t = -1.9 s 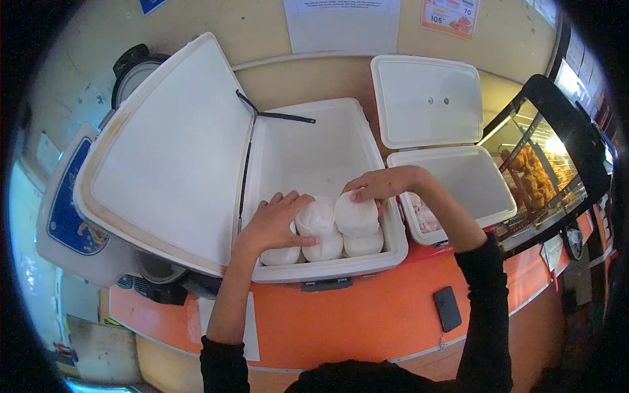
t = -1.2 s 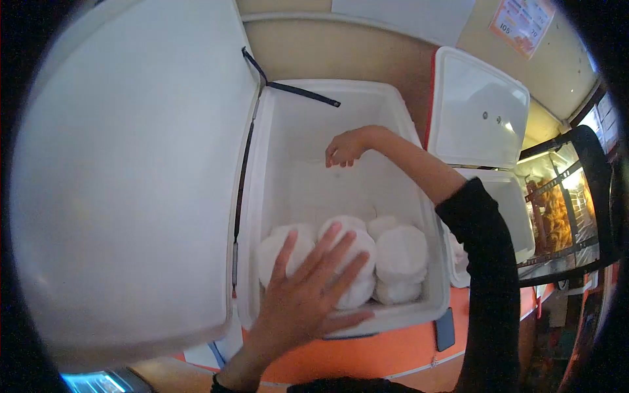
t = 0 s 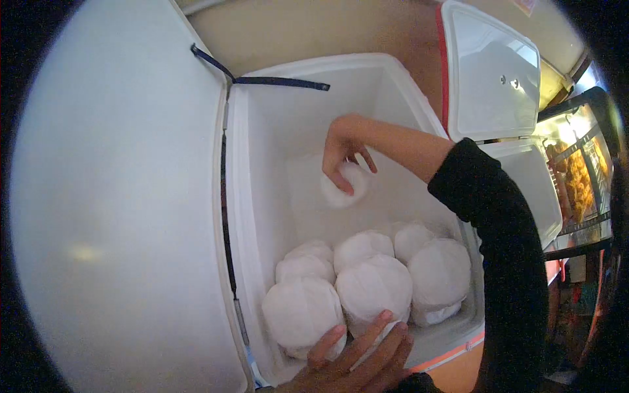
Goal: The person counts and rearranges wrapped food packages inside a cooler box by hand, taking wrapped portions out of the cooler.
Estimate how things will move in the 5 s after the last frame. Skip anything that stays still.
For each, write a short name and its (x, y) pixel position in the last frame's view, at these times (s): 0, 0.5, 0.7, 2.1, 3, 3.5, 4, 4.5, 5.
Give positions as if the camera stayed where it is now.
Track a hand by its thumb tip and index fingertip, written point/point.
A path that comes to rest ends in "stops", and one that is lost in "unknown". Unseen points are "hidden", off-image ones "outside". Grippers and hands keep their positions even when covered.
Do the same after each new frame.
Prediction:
white paper-wrapped rice portion: (344, 184) (562, 349) hidden outside (526, 349) (413, 327) (399, 340) hidden outside
white paper-wrapped rice portion: hidden (454, 300) outside outside (286, 330) (299, 269) (294, 269) outside outside
left hand: (401, 373)/(409, 344) (394, 379)/(337, 370) outside outside (332, 366)/(265, 285) (335, 288)/(272, 230) (326, 282)/(272, 231) outside/(276, 391) outside
right hand: (357, 195)/(346, 189) (543, 313)/(475, 217) outside/(458, 353) (388, 391)/(397, 388) (493, 310)/(491, 217) (383, 319)/(363, 239) (376, 326)/(366, 245) outside/(485, 357) outside

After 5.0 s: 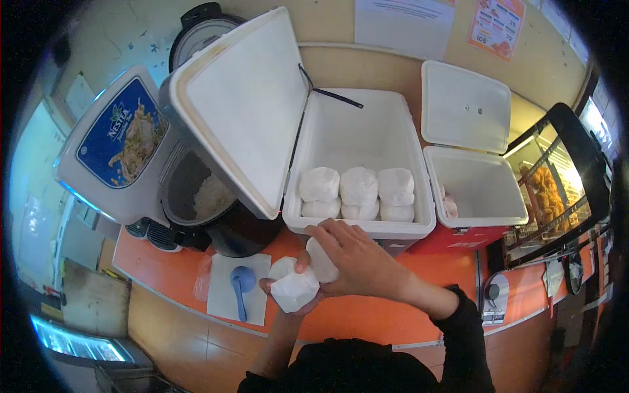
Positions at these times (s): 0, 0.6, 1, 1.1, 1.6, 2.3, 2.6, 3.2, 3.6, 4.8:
white paper-wrapped rice portion: (322, 259) (318, 267) (325, 265) (329, 265) (310, 214) (322, 172) (317, 188) stops
white paper-wrapped rice portion: (293, 285) (282, 293) (290, 290) (295, 290) (277, 247) (288, 200) (291, 232) (295, 237) (300, 240) (329, 249)
white paper-wrapped rice portion: (319, 184) (312, 172) (320, 176) (319, 178) (316, 178) hidden hidden hidden hidden hidden
white paper-wrapped rice portion: (359, 185) (359, 185) (359, 185) (359, 185) (359, 185) (359, 185) (359, 185) (358, 181) (357, 167) (359, 180)
left hand: (264, 281)/(297, 269) (256, 291)/(286, 282) (265, 291)/(293, 281) (270, 290)/(298, 280) (257, 246)/(292, 223) (270, 197)/(294, 175) (290, 223)/(293, 198) (299, 233)/(301, 209) (305, 236)/(308, 214) (340, 248)/(340, 228)
right hand: (322, 280)/(314, 226) (313, 187)/(315, 156) (314, 184)/(315, 163) (313, 187)/(315, 165) (324, 203)/(300, 164) (317, 183)/(313, 160) (314, 189)/(315, 168) (359, 202)/(359, 164) (355, 188)/(362, 147) (346, 168)/(360, 171)

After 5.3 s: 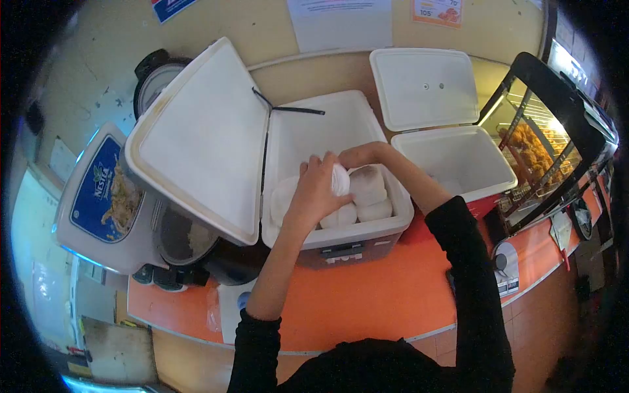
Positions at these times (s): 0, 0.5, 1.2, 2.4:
white paper-wrapped rice portion: (337, 181) (335, 195) (328, 196) (328, 196)
left hand: (350, 198)/(333, 161) (340, 226)/(329, 172) (315, 230)/(313, 221) (227, 329)/(217, 326)
right hand: (328, 171)/(331, 175) (347, 185)/(336, 173) (378, 146)/(372, 149) (244, 334)/(242, 323)

